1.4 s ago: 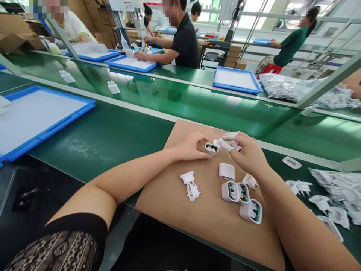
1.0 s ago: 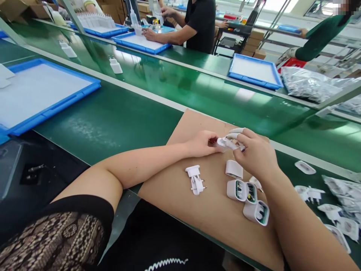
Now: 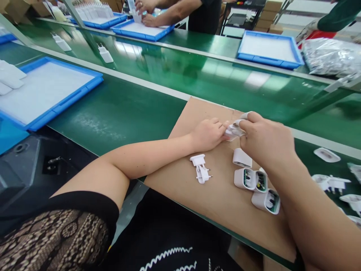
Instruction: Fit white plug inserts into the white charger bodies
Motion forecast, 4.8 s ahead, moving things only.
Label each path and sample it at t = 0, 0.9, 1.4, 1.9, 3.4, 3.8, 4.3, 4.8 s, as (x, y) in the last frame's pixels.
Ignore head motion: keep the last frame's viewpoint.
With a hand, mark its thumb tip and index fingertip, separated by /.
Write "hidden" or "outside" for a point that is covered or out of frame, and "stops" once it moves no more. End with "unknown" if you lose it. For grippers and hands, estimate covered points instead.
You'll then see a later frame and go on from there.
white charger body: (229, 134) (230, 133) (243, 131) (239, 155) (200, 83) stops
white charger body: (243, 158) (243, 158) (243, 158) hidden (244, 162) (224, 129) (223, 134) (227, 133)
white plug insert: (232, 130) (232, 124) (241, 113) (239, 128) (203, 73) stops
white plug insert: hidden hidden hidden hidden (262, 131) (256, 127) (227, 130) (233, 130)
left hand: (229, 137)/(228, 123) (230, 133)/(234, 124) (243, 134)/(244, 124) (242, 180)/(227, 139) (239, 167)/(254, 159) (227, 128)/(225, 129) (230, 140)/(227, 137) (229, 139)/(224, 133)
right hand: (248, 132)/(241, 136) (245, 131)/(240, 122) (251, 137)/(247, 112) unknown

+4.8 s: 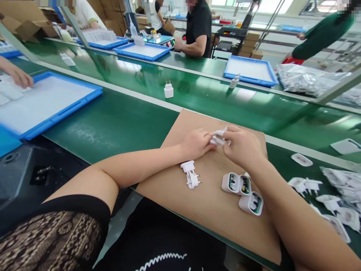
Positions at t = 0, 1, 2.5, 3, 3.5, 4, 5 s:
white charger body: (214, 141) (218, 102) (122, 69) stops
white charger body: (231, 183) (231, 183) (218, 140) (215, 139) (216, 138) (218, 138) (228, 140)
white plug insert: (218, 138) (220, 96) (120, 61) stops
white plug insert: hidden outside (264, 137) (217, 126) (220, 124) (217, 132) (234, 132)
left hand: (217, 146)/(213, 142) (216, 106)/(212, 106) (223, 150)/(219, 139) (226, 151)/(223, 139) (225, 152)/(227, 137) (225, 147)/(225, 140) (223, 140)/(222, 137)
right hand: (225, 143)/(222, 145) (272, 117)/(271, 119) (229, 134)/(233, 136) (228, 139)/(229, 137) (232, 138)/(230, 132) (236, 142)/(229, 140) (242, 150)/(239, 134)

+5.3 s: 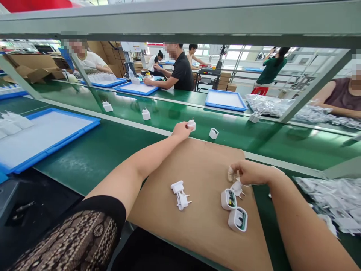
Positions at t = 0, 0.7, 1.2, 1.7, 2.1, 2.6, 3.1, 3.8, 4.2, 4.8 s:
white charger body: (191, 126) (134, 120) stops
white charger body: (214, 133) (202, 132) (195, 155) (198, 159) (192, 159) (191, 160) (194, 160) (198, 163) (199, 161) (185, 140)
white plug insert: (192, 122) (132, 116) stops
white plug insert: (237, 188) (222, 167) (226, 149) (220, 151) (210, 154) (200, 157) (201, 159) (199, 161) (202, 155) (188, 136)
white plug insert: hidden hidden (242, 165) (233, 167) (225, 169) hidden hidden hidden (248, 172) (249, 171)
left hand: (193, 129)/(191, 127) (209, 136)/(209, 130) (208, 157)/(203, 152) (203, 168)/(201, 160) (206, 169)/(205, 161) (208, 169)/(206, 163) (207, 169)/(207, 156) (206, 168)/(205, 160) (205, 161)/(206, 156) (199, 134)/(198, 124)
right hand: (241, 185)/(232, 182) (229, 172)/(224, 170) (226, 159)/(227, 153) (218, 157)/(216, 148) (210, 157)/(215, 156) (208, 160)/(208, 155) (211, 162)/(211, 162) (210, 162)/(215, 164) (236, 153)/(236, 153) (247, 175)/(247, 163)

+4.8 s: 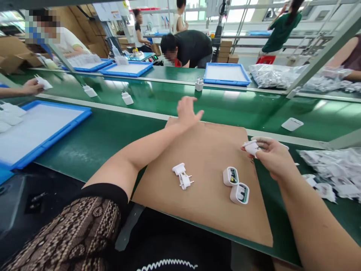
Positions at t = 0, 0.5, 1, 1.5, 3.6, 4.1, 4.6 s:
white charger body: (183, 121) (172, 107) stops
white charger body: (231, 176) (224, 167) (214, 153) (212, 153) hidden hidden (166, 97)
white charger body: (292, 124) (292, 124) (292, 124) (292, 124) (292, 124) (237, 125) (216, 125)
white plug insert: (183, 116) (171, 102) stops
white plug insert: (251, 148) (237, 145) (219, 150) (210, 150) hidden hidden (192, 99)
white plug insert: hidden hidden hidden hidden (254, 143) (283, 133) (293, 145)
left hand: (198, 114)/(196, 103) (223, 174)/(224, 166) (217, 165)/(216, 156) (218, 163)/(213, 157) unknown
right hand: (248, 152)/(249, 140) (240, 148)/(239, 140) (227, 154)/(222, 145) (227, 155)/(215, 149) (255, 146)/(256, 140) (281, 130)/(281, 132) (294, 140)/(301, 136)

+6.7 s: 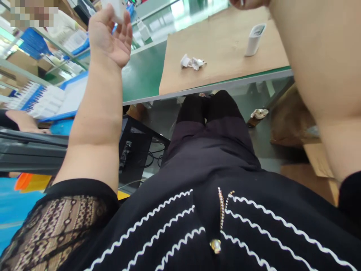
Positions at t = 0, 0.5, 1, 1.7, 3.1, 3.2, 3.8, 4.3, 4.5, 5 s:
white charger body: (115, 9) outside hidden outside outside outside outside outside outside outside

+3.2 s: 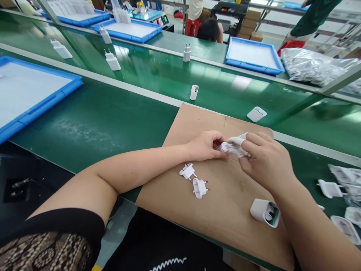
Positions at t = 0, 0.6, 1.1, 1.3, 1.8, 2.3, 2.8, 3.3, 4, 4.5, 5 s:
white charger body: (225, 148) (231, 156) (240, 163) (251, 163) (238, 76) (228, 80) stops
white charger body: (194, 92) (194, 92) (194, 92) (194, 92) (194, 92) (157, 77) (204, 96) (214, 123) (219, 128) stops
white charger body: (257, 114) (257, 114) (257, 114) (257, 114) (257, 114) (257, 114) (238, 107) (287, 148) (230, 154) (236, 158) (233, 160)
white plug insert: (227, 146) (234, 153) (247, 161) (272, 169) (245, 63) (236, 67) stops
white plug insert: (247, 154) (246, 154) (248, 154) (249, 152) (261, 138) (249, 136) (251, 135) (258, 131) (245, 143) (243, 144) (247, 147)
left hand: (232, 159)/(225, 149) (230, 158)/(222, 144) (229, 158)/(220, 152) (229, 157)/(220, 150) (201, 90)/(197, 92) (163, 79)/(153, 73) (210, 109)/(209, 102) (219, 132)/(223, 125) (224, 161)/(231, 146) (225, 167)/(231, 142) (228, 168)/(234, 150)
right hand: (243, 151)/(240, 155) (241, 152)/(244, 157) (237, 152)/(243, 158) (233, 150)/(231, 144) (279, 132)/(271, 124) (255, 134)/(255, 128) (255, 134)/(253, 127) (261, 136)/(261, 130) (249, 151)/(249, 133) (250, 152)/(248, 137) (257, 156)/(254, 144)

